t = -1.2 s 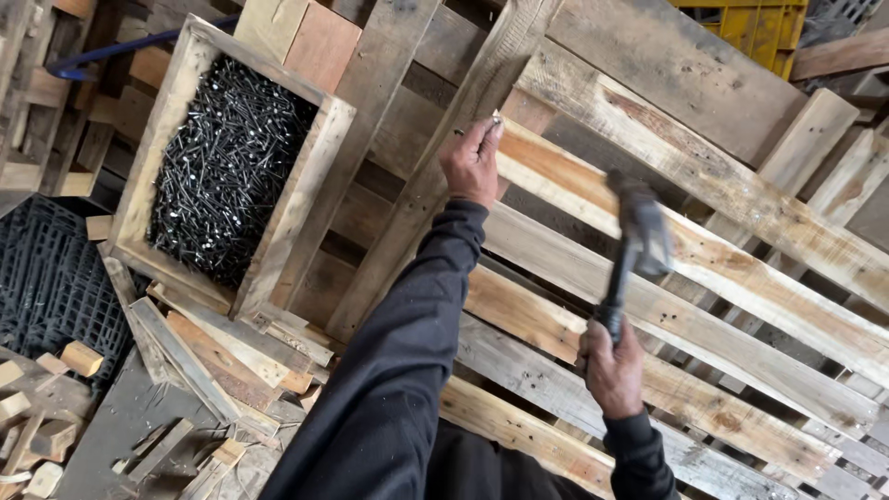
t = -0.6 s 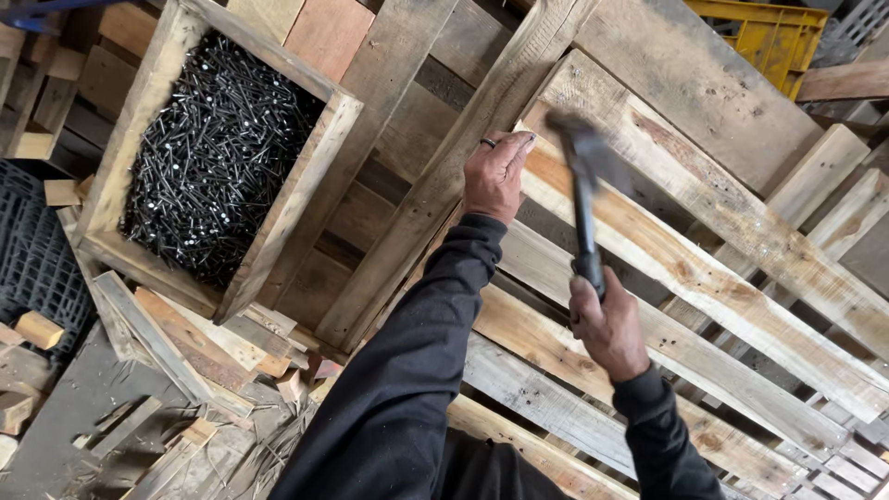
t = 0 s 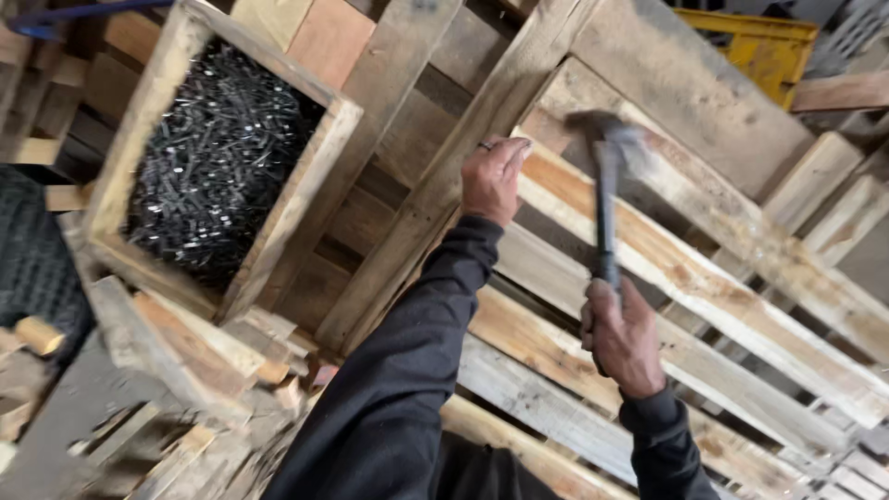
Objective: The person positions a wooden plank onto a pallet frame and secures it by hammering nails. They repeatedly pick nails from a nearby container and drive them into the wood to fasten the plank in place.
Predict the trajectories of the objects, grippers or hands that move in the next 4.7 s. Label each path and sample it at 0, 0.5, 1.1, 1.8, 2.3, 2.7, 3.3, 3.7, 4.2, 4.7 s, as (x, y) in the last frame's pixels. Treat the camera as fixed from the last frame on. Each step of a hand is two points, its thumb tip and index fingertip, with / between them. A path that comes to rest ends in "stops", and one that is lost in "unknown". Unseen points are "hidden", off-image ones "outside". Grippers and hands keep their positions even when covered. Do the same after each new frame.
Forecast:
claw hammer: (606, 208) (574, 275) (538, 287) (610, 237) (676, 159) (630, 188) (665, 133) (585, 193) (574, 228) (576, 223)
small bunch of nails: hidden hidden hidden (485, 162) (477, 149) (473, 155) (468, 162) (464, 167) (487, 193) (477, 160)
left hand: (525, 150)/(525, 140) (503, 168)/(496, 154) (485, 181)/(480, 173) (509, 155)/(502, 152) (517, 146)/(481, 144) (516, 141)/(476, 138) (460, 132)/(448, 128) (455, 136)/(471, 133) (485, 161)/(493, 161) (502, 154)/(504, 151)
right hand: (595, 284)/(587, 300) (564, 329)/(556, 342) (543, 346)/(546, 350) (605, 307)/(593, 320) (659, 255)/(639, 273) (647, 257)/(630, 265) (660, 233)/(625, 267) (588, 253)/(587, 270) (575, 291)/(568, 291) (577, 288)/(573, 298)

